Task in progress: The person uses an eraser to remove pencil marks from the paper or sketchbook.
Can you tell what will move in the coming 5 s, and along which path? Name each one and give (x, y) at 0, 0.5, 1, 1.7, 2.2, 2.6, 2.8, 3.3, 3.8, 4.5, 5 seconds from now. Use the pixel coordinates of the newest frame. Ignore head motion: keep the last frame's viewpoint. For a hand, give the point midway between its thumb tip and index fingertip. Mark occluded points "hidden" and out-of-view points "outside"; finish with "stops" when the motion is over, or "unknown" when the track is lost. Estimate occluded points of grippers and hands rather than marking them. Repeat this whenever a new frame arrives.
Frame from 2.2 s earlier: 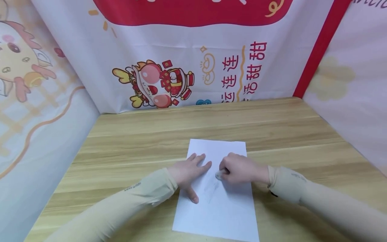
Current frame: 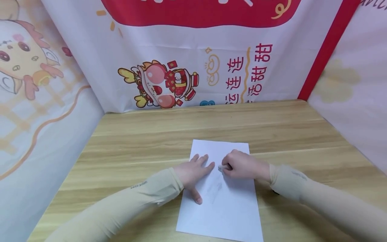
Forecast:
small white eraser: (222, 167) (220, 166) (222, 186) (220, 179) (222, 190) (221, 167) (220, 179) (218, 167) (220, 176) (219, 169) (221, 175)
right hand: (224, 171) (222, 170) (226, 184) (223, 178) (225, 187) (222, 170) (222, 181) (221, 171) (224, 176) (221, 173) (225, 180)

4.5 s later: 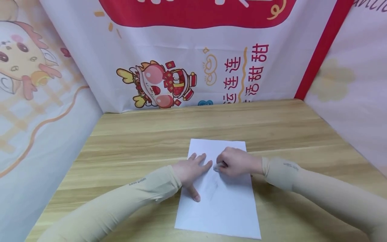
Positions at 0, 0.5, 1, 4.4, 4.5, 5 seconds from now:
small white eraser: (218, 167) (219, 173) hidden (216, 182) (218, 173) (217, 170)
right hand: (219, 171) (223, 178) unknown

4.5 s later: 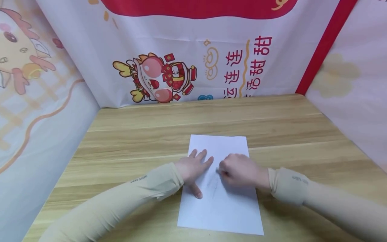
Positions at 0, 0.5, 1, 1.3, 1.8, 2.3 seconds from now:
small white eraser: (219, 171) (219, 167) (219, 164) (220, 176) (222, 173) (218, 163)

